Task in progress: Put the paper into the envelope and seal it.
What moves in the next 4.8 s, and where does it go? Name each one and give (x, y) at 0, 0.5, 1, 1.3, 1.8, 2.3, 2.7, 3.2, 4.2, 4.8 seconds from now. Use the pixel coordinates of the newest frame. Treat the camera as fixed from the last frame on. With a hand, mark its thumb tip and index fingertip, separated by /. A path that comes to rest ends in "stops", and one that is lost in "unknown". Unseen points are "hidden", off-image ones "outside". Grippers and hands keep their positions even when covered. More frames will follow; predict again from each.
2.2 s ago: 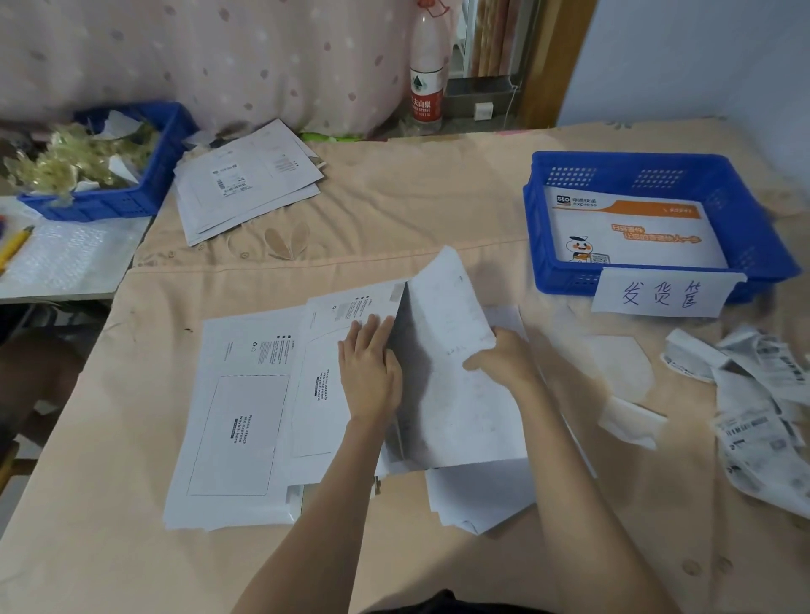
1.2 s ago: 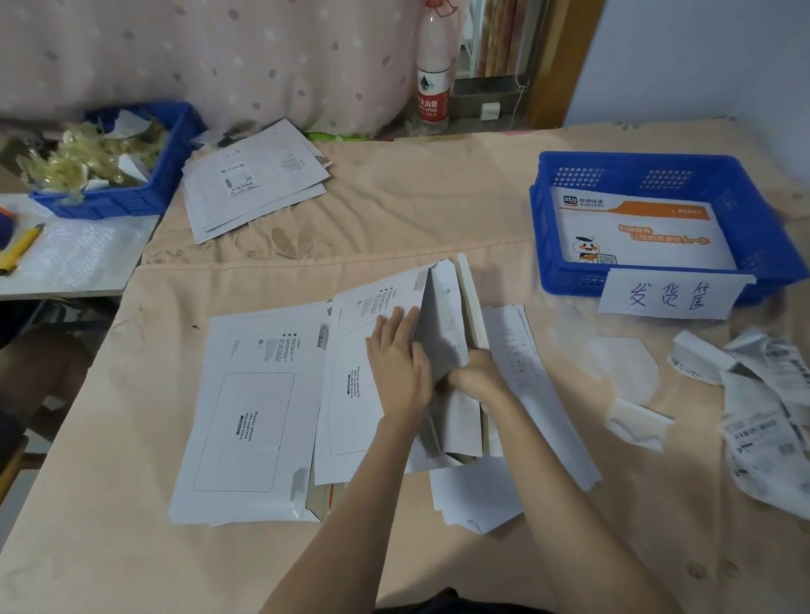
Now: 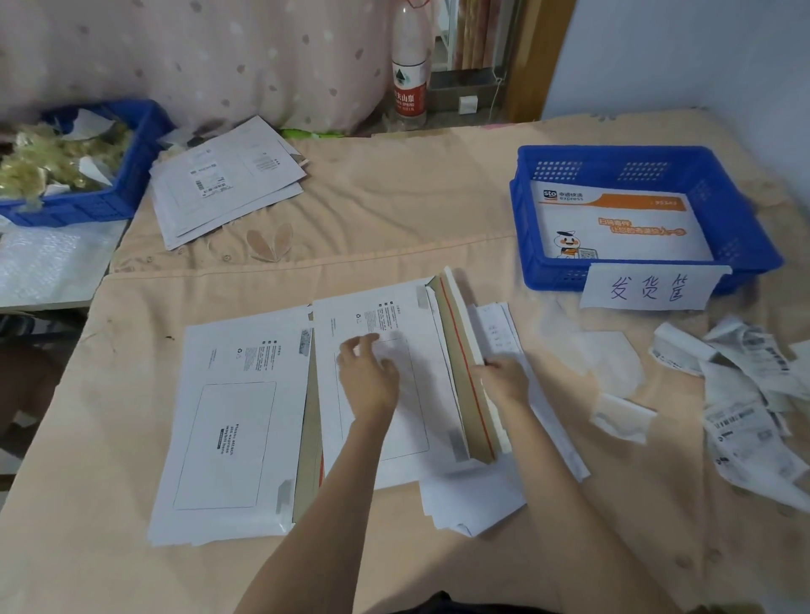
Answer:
white and orange express envelope: (399, 380) (442, 353) (453, 365) (451, 371) (453, 374) (452, 375) (454, 374) (452, 377) (459, 374) (465, 382)
left hand: (380, 362)/(377, 336) (359, 318)/(334, 296) (406, 337)/(392, 299) (409, 341)/(397, 298) (406, 326)/(389, 302) (403, 327)/(388, 309) (402, 324)/(387, 319) (404, 324)/(388, 319) (406, 330)/(371, 313) (395, 372)/(382, 343)
right hand: (476, 374)/(470, 375) (505, 288)/(483, 268) (474, 290)/(454, 269) (442, 323)/(447, 304) (447, 320)/(440, 309) (455, 312)/(465, 312) (478, 309)/(476, 308) (475, 313)/(484, 307) (425, 305)/(408, 282) (408, 358)/(386, 328)

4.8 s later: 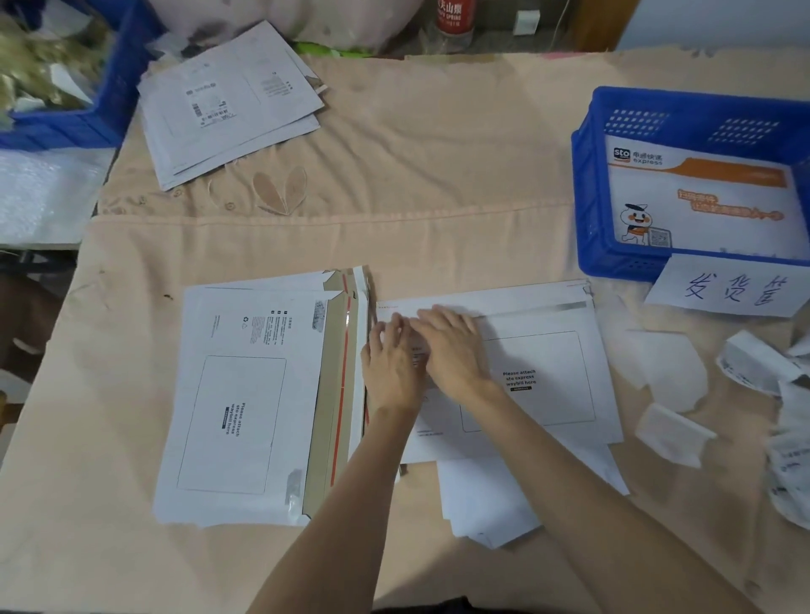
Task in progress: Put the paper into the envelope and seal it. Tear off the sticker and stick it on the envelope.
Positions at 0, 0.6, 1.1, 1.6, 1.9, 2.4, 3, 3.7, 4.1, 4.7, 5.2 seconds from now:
left hand: (420, 358)/(406, 324) (404, 327)/(398, 314) (547, 338)/(551, 311) (574, 323)/(568, 301) (729, 407)/(729, 413) (778, 476)/(796, 471) (764, 471)/(770, 467) (800, 472)/(802, 465) (793, 463)/(789, 456) outside/(793, 491) (761, 456)/(753, 471)
right hand: (437, 347)/(413, 309) (469, 310)/(451, 282) (559, 339)/(564, 305) (599, 325)/(593, 295) (780, 430)/(776, 417) outside/(804, 501) outside outside (794, 482)/(803, 489) outside/(806, 493) outside/(802, 490)

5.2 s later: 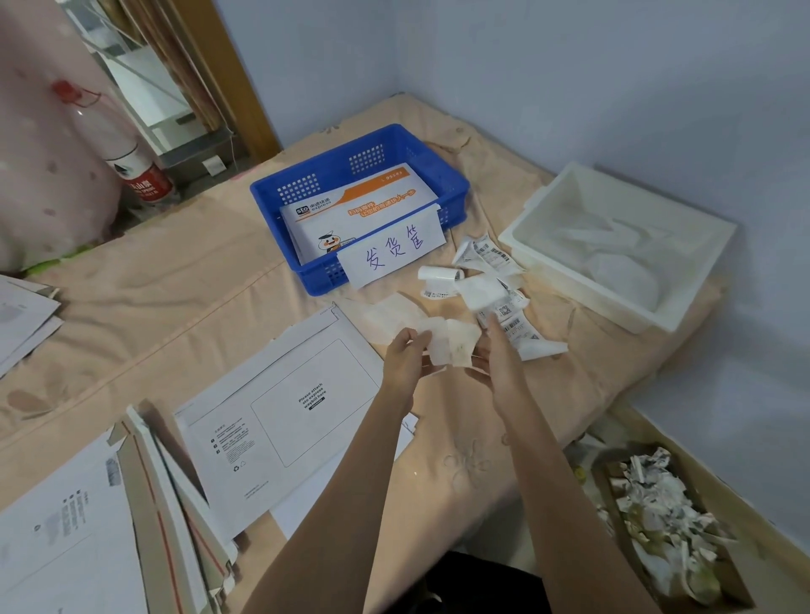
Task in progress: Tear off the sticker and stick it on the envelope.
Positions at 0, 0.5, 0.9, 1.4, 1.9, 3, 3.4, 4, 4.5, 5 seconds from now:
shipping label sticker: (458, 342) (455, 341) (449, 339) (453, 340) (490, 337) (344, 363) (300, 381) stops
left hand: (428, 335)/(421, 348) (422, 322)/(422, 336) (415, 329)/(430, 334) (394, 332)/(403, 334) (430, 313)/(433, 317) (324, 378)/(343, 374) (300, 386)/(305, 392) (278, 388)/(285, 399) stops
right hand: (482, 318)/(461, 339) (458, 329)/(455, 345) (457, 330)/(453, 351) (483, 344)/(477, 338) (500, 330)/(501, 328) (361, 384)/(355, 377) (331, 383)/(322, 376) (323, 387)/(304, 368) (324, 380)/(308, 363) (326, 379)/(311, 363)

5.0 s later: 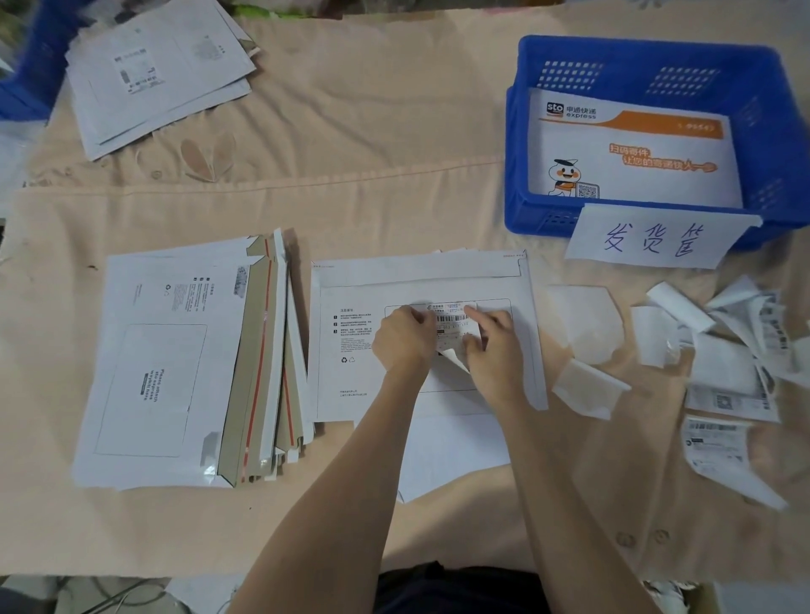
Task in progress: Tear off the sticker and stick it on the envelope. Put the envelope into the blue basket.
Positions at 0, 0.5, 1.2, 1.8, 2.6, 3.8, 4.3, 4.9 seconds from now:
white and orange express envelope: (425, 333) (425, 333) (425, 333) (425, 333) (425, 333) (410, 341) (408, 343) (425, 250)
shipping label sticker: (453, 332) (452, 333) (449, 335) (453, 340) (453, 344) (436, 344) hidden hidden
left hand: (422, 312)/(423, 327) (421, 314)/(421, 327) (429, 327)/(442, 308) (455, 361)/(440, 311) (433, 389)/(426, 324) (521, 294)/(483, 283) (510, 240)/(490, 251) (361, 161)/(388, 181)
right hand: (472, 335)/(466, 306) (473, 339)/(465, 307) (456, 345)/(461, 304) (464, 361)/(479, 341) (491, 390)/(477, 356) (541, 313)/(508, 326) unknown

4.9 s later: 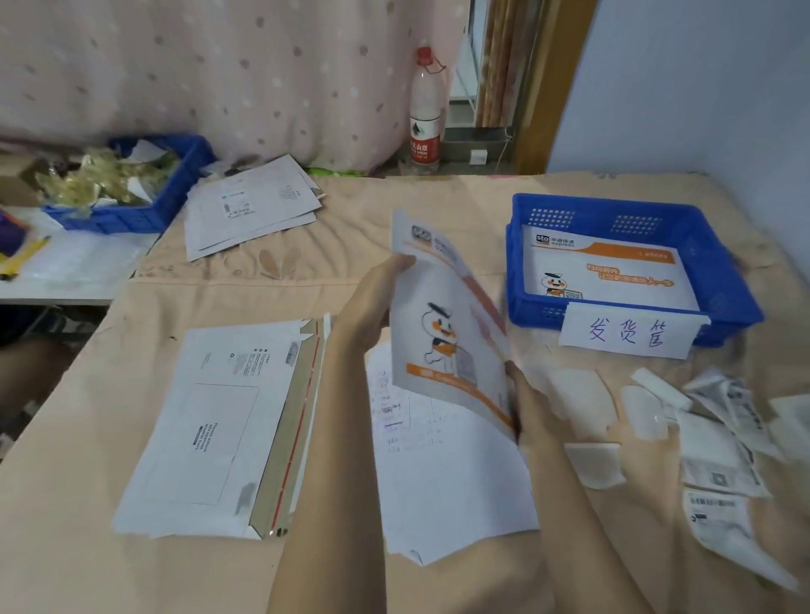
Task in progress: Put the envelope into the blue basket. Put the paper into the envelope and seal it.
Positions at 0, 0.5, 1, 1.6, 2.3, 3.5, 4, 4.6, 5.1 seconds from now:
white and orange express envelope: (449, 323) (458, 379) (499, 388) (622, 292) (608, 260) (606, 272) stops
left hand: (415, 257)/(430, 269) (372, 355)/(352, 350) (408, 341)/(395, 343) (550, 256)/(519, 233) (563, 238)/(541, 221) (578, 236)/(561, 231) (537, 278)/(529, 275) (382, 313)/(376, 305) (235, 368)/(237, 360)
right hand: (506, 365)/(495, 384) (527, 373)/(569, 381) (585, 398)/(644, 414) (733, 292)/(778, 311) (681, 264)/(721, 247) (681, 248)/(673, 250) (628, 284)/(616, 290) (453, 323)/(445, 327) (332, 373)/(325, 376)

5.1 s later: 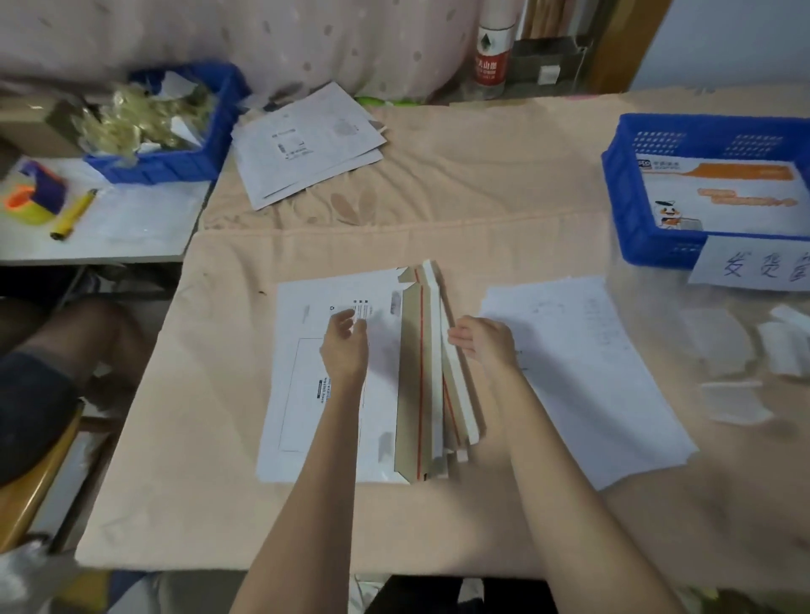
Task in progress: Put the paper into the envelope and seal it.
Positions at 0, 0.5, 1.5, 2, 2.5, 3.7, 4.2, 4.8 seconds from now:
white and orange express envelope: (344, 377) (352, 374) (385, 344) (393, 343) (394, 326) (399, 328) (452, 349) (463, 353)
white paper sheet: (582, 373) (582, 373) (582, 373) (582, 373) (582, 373) (582, 373) (596, 387) (607, 397)
left hand: (360, 321)/(355, 313) (345, 363)/(335, 348) (440, 344)/(414, 304) (409, 343)/(419, 292) (418, 321)/(423, 259) (401, 311)/(416, 262) (474, 327)/(494, 285) (500, 334)/(519, 296)
right hand: (462, 322)/(453, 326) (431, 371)/(433, 376) (461, 324)/(451, 311) (473, 339)/(484, 323) (411, 297)/(401, 299) (432, 365)/(423, 374) (593, 351)/(613, 346) (612, 399)/(644, 375)

